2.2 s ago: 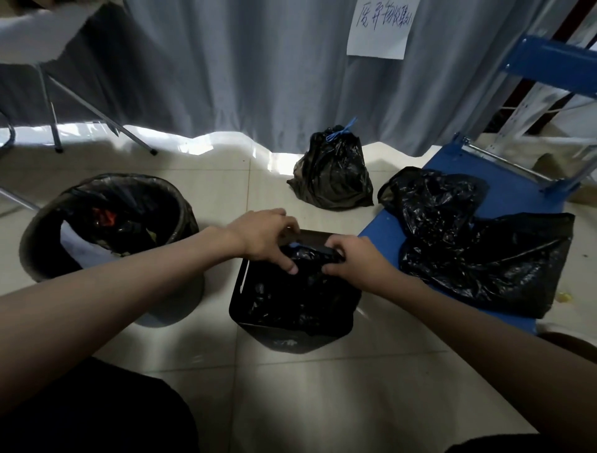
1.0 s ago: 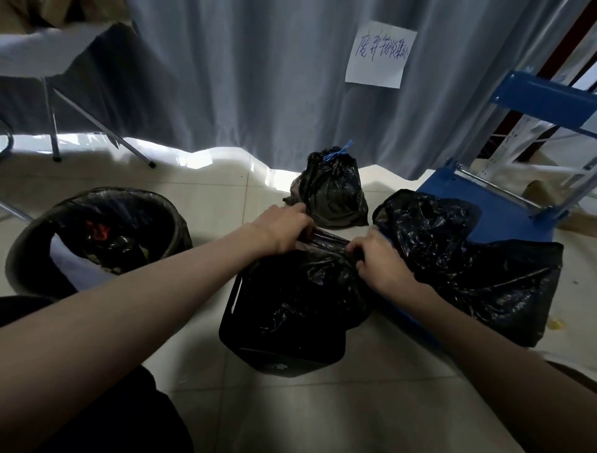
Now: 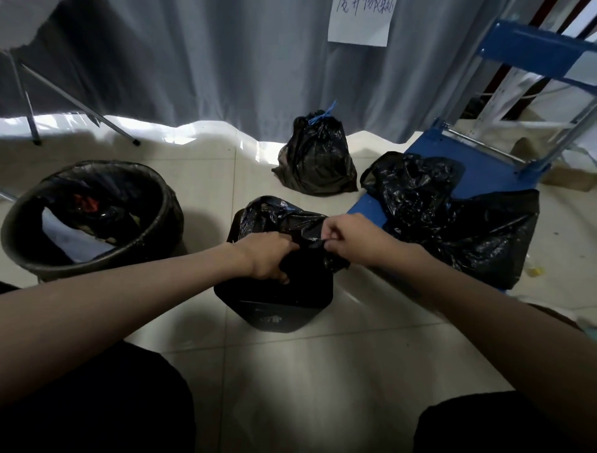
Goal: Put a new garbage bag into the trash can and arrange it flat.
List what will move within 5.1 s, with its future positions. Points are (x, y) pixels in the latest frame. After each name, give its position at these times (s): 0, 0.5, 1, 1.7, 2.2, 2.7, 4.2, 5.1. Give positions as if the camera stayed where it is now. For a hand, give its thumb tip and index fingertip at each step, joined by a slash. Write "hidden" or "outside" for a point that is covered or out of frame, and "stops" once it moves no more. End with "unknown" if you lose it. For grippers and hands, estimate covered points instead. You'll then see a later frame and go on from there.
empty black garbage bag: (285, 243) (284, 250) (288, 251) (294, 255) (288, 266) (287, 270) (282, 264) (282, 266)
left hand: (287, 277)/(297, 251) (284, 235)/(286, 238) (291, 244)/(275, 232) (263, 272)/(276, 267) (250, 326)/(246, 326) (223, 240)/(223, 243) (246, 230)/(232, 231) (206, 227)/(226, 223)
right hand: (327, 242)/(326, 245) (310, 261)/(315, 233) (321, 224)/(331, 215) (333, 300)/(335, 298) (321, 306)/(332, 314) (262, 229)/(247, 228) (257, 220)/(244, 208) (247, 211)/(251, 204)

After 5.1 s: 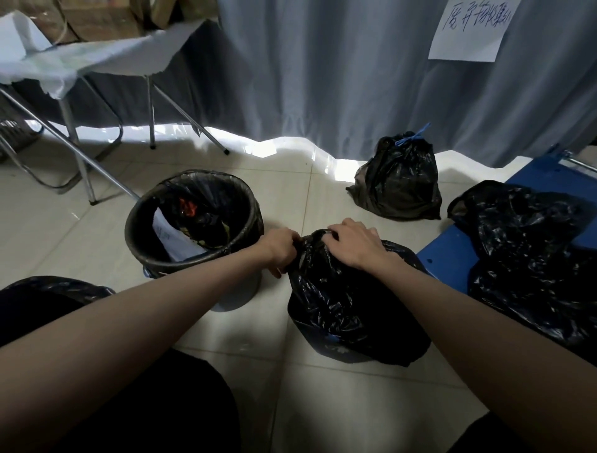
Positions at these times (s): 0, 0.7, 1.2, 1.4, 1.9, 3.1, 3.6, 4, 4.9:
small square dark trash can: (346, 307) (346, 307) (346, 307) (346, 307) (346, 307) (327, 317) (329, 319) (321, 316) (317, 300)
empty black garbage bag: (354, 295) (356, 300) (354, 299) (350, 298) (353, 297) (333, 316) (337, 317) (328, 314) (329, 292)
left hand: (285, 244)/(302, 242) (290, 280)/(288, 287) (274, 307)/(285, 307) (270, 315)/(277, 313) (309, 259)/(295, 249) (295, 270)/(306, 248) (399, 353)/(384, 336) (363, 350)/(367, 342) (344, 332)/(350, 326)
right hand: (326, 233)/(329, 225) (370, 262)/(376, 253) (421, 310)/(421, 299) (418, 316)/(418, 302) (424, 291)/(426, 287) (425, 315)/(420, 311) (404, 333)/(403, 334) (399, 333)/(399, 333) (394, 322)/(389, 323)

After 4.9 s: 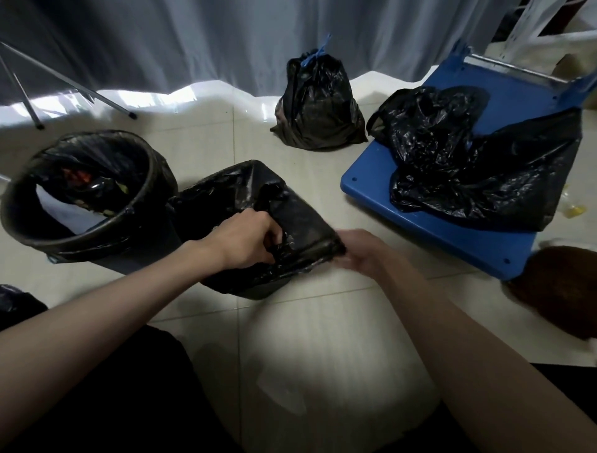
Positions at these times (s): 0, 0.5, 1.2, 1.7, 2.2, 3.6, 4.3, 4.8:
small square dark trash can: (244, 239) (241, 228) (240, 228) (242, 230) (240, 237) (228, 239) (242, 247) (246, 247)
empty black garbage bag: (252, 227) (241, 221) (241, 221) (243, 222) (238, 231) (226, 232) (239, 236) (245, 240)
left hand: (271, 259)/(274, 251) (302, 241)/(279, 219) (288, 246)/(284, 235) (274, 263)/(274, 254) (278, 252)/(271, 226) (287, 253)/(279, 239) (250, 281)/(257, 267) (299, 279)/(287, 260)
right hand: (323, 240)/(320, 242) (295, 235)/(301, 234) (306, 228)/(312, 214) (315, 209)/(314, 202) (304, 220)/(303, 212) (290, 247)/(284, 250) (305, 236)/(302, 238) (301, 205)/(296, 207)

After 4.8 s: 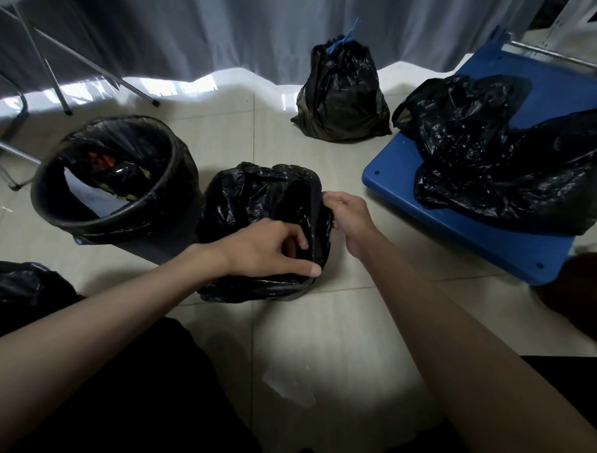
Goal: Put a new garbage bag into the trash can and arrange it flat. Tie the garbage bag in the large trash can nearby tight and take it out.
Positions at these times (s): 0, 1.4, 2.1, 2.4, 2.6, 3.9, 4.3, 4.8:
small square dark trash can: (265, 237) (261, 247) (266, 226) (266, 178) (255, 150) (186, 103) stops
empty black garbage bag: (265, 230) (258, 242) (262, 220) (261, 167) (251, 139) (179, 85) stops
large round gray trash can: (124, 194) (124, 194) (124, 194) (124, 194) (124, 194) (131, 193) (134, 201) (234, 203)
filled black drawstring garbage bag: (114, 177) (114, 177) (114, 177) (114, 177) (114, 177) (126, 181) (127, 187) (234, 189)
left hand: (319, 272)/(307, 253) (229, 253)/(209, 205) (235, 237)/(212, 182) (240, 174)/(215, 134) (230, 144)/(206, 110) (66, 140)/(66, 141) (63, 168)/(66, 155) (169, 152)/(170, 142)
right hand: (322, 197)/(316, 199) (306, 226)/(315, 203) (295, 247)/(308, 211) (288, 179)/(305, 147) (274, 146)/(291, 119) (160, 134)/(158, 120) (176, 156)/(167, 134) (295, 164)/(285, 138)

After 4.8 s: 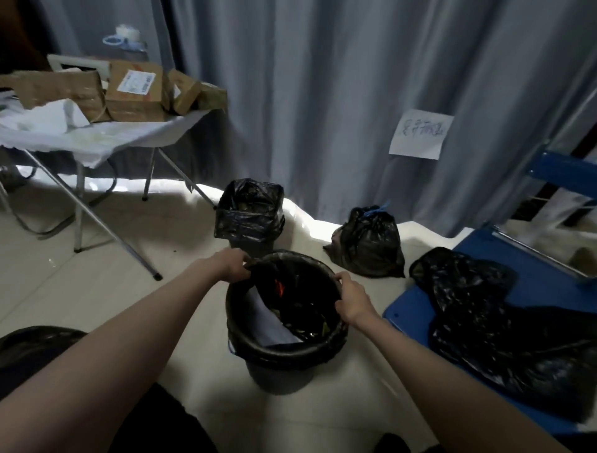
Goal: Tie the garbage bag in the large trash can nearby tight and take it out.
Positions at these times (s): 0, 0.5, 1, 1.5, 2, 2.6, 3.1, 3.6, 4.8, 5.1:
large round gray trash can: (285, 322) (346, 340) (346, 328) (351, 316) stops
filled black drawstring garbage bag: (286, 309) (336, 330) (335, 333) (335, 330) (336, 333) (338, 332) (337, 336) (335, 334) (336, 308) (340, 296)
left hand: (250, 273)/(249, 262) (303, 277)/(297, 266) (305, 274)/(300, 266) (309, 267)/(308, 269) (309, 272)/(308, 264) (348, 287)/(359, 272) (318, 278)/(320, 273) (294, 273)/(295, 269) (275, 293)/(270, 284) (277, 266)/(271, 252)
right hand: (342, 302)/(335, 280) (394, 323)/(390, 301) (386, 288)/(385, 298) (381, 289)/(390, 293) (386, 299)/(387, 292) (362, 288)/(359, 285) (394, 311)/(395, 311) (402, 328)/(414, 323) (388, 334)/(397, 338) (401, 310)/(407, 309)

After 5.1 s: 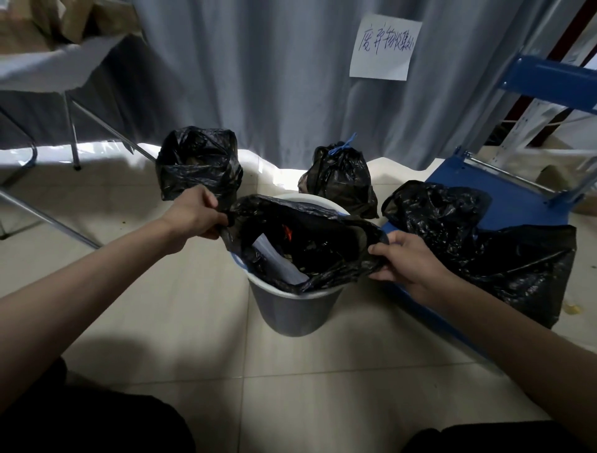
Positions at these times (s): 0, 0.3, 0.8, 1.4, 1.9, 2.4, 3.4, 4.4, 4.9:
left hand: (224, 221)/(213, 204) (259, 219)/(243, 211) (284, 281)/(280, 251) (309, 270)/(290, 244) (302, 269)/(287, 251) (256, 224)/(268, 227) (322, 219)/(335, 196) (352, 164)/(350, 166) (308, 216)/(303, 212)
right hand: (369, 249)/(376, 247) (354, 254)/(354, 251) (365, 227)/(358, 224) (329, 234)/(340, 245) (348, 231)/(344, 250) (373, 245)/(374, 229) (341, 214)/(337, 210) (331, 192)/(334, 198) (352, 177)/(344, 187)

